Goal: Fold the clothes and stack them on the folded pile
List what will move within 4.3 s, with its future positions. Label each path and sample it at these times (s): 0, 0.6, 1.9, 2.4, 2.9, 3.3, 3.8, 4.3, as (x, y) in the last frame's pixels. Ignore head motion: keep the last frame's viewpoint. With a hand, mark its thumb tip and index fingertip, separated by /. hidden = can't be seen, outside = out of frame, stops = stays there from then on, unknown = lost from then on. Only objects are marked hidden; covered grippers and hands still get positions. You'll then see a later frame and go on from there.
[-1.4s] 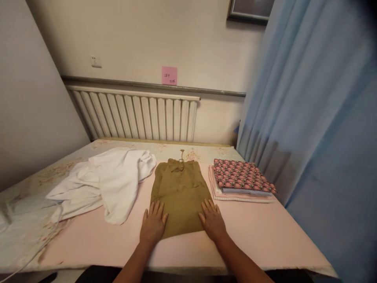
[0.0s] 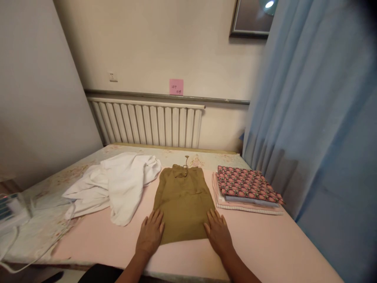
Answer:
left hand: (163, 222)/(163, 212) (163, 223)/(163, 212) (163, 222)/(163, 212) (163, 223)/(163, 212) (163, 222)/(163, 212) (163, 222)/(163, 212) (162, 223)/(163, 212) (163, 244)/(166, 229)
right hand: (206, 224)/(207, 213) (206, 224)/(207, 213) (206, 224)/(208, 213) (207, 224)/(207, 213) (207, 224)/(207, 213) (207, 224)/(207, 213) (208, 225)/(208, 214) (214, 238)/(206, 228)

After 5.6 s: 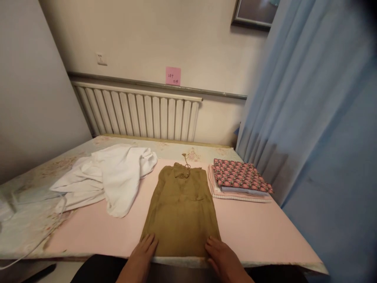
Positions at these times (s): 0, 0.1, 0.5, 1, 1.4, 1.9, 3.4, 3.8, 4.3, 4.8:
left hand: (146, 255)/(160, 237) (155, 251)/(164, 232) (174, 218)/(177, 207) (172, 213)/(176, 202) stops
right hand: (211, 253)/(203, 243) (208, 246)/(202, 232) (201, 244)/(194, 222) (186, 188)/(181, 183) (185, 179)/(181, 177) (190, 178)/(187, 176) (190, 179)/(186, 176) (191, 179)/(187, 173) (192, 179)/(189, 171) (195, 173)/(193, 169)

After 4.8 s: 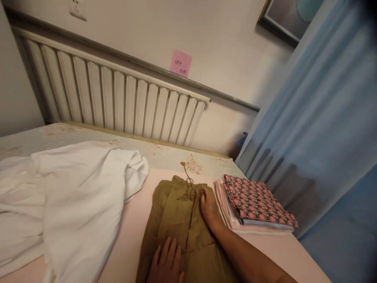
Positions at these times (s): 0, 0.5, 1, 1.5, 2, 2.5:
right hand: (204, 194)/(201, 188) (189, 177)/(191, 176) (188, 173)/(190, 171) unknown

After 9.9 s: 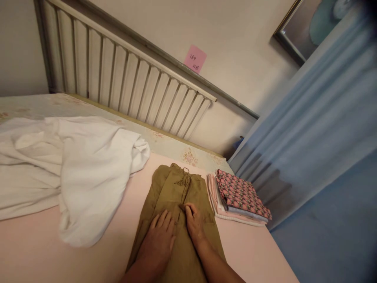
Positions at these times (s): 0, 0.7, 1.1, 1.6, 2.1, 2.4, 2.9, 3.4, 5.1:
left hand: (170, 236)/(175, 220) (170, 235)/(176, 220) (170, 236)/(175, 220) (170, 236)/(175, 219) (171, 234)/(176, 219) (172, 233)/(177, 218) (165, 239)/(171, 221) outside/(158, 256) (165, 196)/(166, 198)
right hand: (187, 206)/(183, 207) (186, 209)/(180, 208) (186, 210)/(180, 208) (186, 212)/(179, 208) (189, 214)/(184, 204) (191, 255)/(187, 232) (214, 261)/(209, 240) outside/(217, 266) outside/(217, 268)

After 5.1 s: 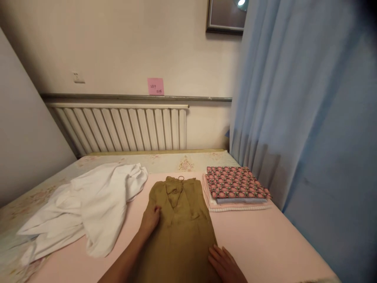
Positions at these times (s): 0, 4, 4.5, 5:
right hand: outside/(206, 258) (215, 280)/(208, 259) (214, 281)/(207, 259) outside/(208, 259)

